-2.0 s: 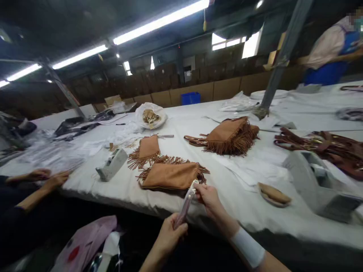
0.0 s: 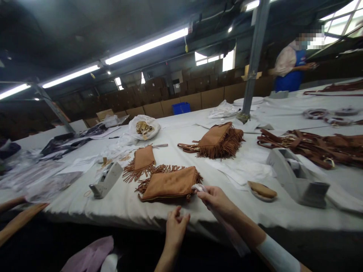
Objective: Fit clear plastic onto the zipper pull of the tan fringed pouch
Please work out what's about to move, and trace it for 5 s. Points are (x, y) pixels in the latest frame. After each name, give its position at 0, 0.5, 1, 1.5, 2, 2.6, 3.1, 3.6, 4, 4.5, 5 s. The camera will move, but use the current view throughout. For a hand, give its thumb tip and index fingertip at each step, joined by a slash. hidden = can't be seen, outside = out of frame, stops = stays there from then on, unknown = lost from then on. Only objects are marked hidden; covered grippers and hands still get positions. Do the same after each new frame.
small clear plastic sheet: hidden hidden hidden hidden hidden hidden hidden (240, 166) (233, 163) (219, 172) (219, 172)
left hand: (189, 212)/(183, 206) (194, 202)/(196, 215) (198, 203)/(199, 205) (206, 195)/(211, 199) (205, 184)/(207, 193) (207, 191)/(212, 192) (206, 192)/(209, 188) (203, 185)/(207, 188) (200, 182)/(203, 185) stops
right hand: (197, 193)/(200, 197) (213, 202)/(212, 196) (206, 207)/(200, 208) (224, 189)/(221, 189) (255, 191)/(251, 188) (245, 178)/(245, 177) (242, 170)/(242, 171) (246, 162)/(246, 168) (238, 160)/(237, 167) (224, 172)/(223, 176) (223, 171)/(221, 174)

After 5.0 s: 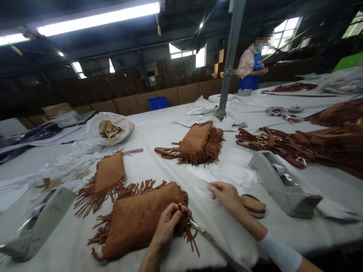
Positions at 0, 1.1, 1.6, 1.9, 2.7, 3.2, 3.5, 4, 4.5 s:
tan fringed pouch with wrist strap: (144, 217) (140, 218) (142, 216) (141, 217) (141, 217) (143, 216) (145, 215) (144, 216) (149, 225)
small clear plastic sheet: (204, 186) (180, 204) (189, 206) (186, 207) (184, 204) (187, 224) (183, 268) outside outside
left hand: (181, 210)/(183, 211) (180, 210)/(180, 212) (181, 210)/(183, 214) (182, 211)/(185, 215) (184, 211)/(183, 210) (176, 229)/(171, 215) (174, 239)/(189, 255) (185, 242)/(191, 251) outside
right hand: (209, 185)/(206, 188) (182, 215)/(189, 227) (190, 194)/(192, 200) (188, 194)/(189, 204) (185, 199)/(193, 215) (184, 230)/(181, 230) (188, 250)/(177, 244) (189, 242)/(178, 234) (183, 256)/(175, 261)

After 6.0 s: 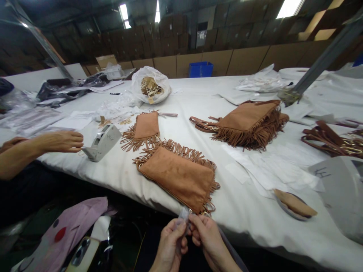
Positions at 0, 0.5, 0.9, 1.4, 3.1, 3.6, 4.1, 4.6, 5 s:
small clear plastic sheet: (182, 222) (186, 221) (187, 222) (185, 224) hidden hidden hidden (192, 224) (192, 222)
piece of clear tape: hidden hidden hidden hidden hidden outside (335, 257) (195, 224) (193, 219)
left hand: (185, 220)/(186, 226) (186, 225)/(190, 220) (188, 232)/(195, 228) (179, 222)/(177, 212) unknown
right hand: (188, 212)/(191, 227) (187, 213)/(193, 224) (188, 212)/(191, 229) (188, 212)/(191, 226) outside outside (342, 262)/(337, 263) (196, 227)/(194, 235) (190, 221)/(192, 234)

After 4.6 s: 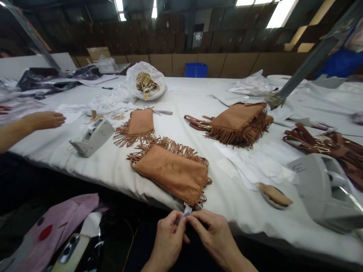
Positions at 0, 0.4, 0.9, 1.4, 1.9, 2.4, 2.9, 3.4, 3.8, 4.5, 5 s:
piece of clear tape: (188, 214) (186, 210) (185, 209) (187, 209) (185, 210) (185, 211) (186, 209) (184, 209) (183, 209) (184, 210) (187, 206)
left hand: (187, 216)/(189, 223) (183, 215)/(187, 221) (184, 213)/(186, 220) (182, 213)/(187, 212) (181, 207)/(182, 220) (180, 215)/(186, 221) (185, 210)/(184, 224) (183, 210)/(184, 221) (181, 210)/(182, 221) (181, 202)/(186, 219) (184, 197)/(187, 214)
right hand: (189, 216)/(187, 224) (183, 211)/(185, 224) (182, 208)/(188, 222) (182, 206)/(190, 221) (188, 210)/(189, 217) (185, 214)/(186, 211) (187, 211)/(192, 205) (185, 211)/(188, 198) (181, 215)/(183, 199) (234, 178)/(234, 174) (234, 180)/(232, 178)

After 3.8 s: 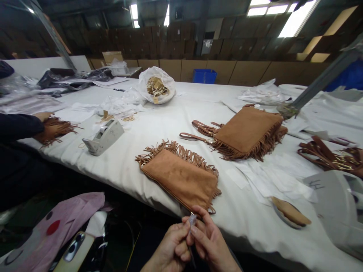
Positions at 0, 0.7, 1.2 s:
left hand: (191, 220)/(191, 232) (190, 211)/(195, 229) (194, 206)/(196, 225)
right hand: (191, 226)/(192, 208) (246, 190)/(246, 186) (246, 193)/(243, 189)

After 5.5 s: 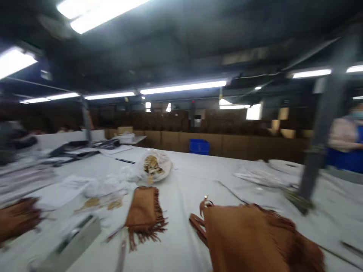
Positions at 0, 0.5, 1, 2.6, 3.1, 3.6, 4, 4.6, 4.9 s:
left hand: (205, 252)/(205, 238) (119, 224)/(122, 216) outside outside outside outside outside outside outside

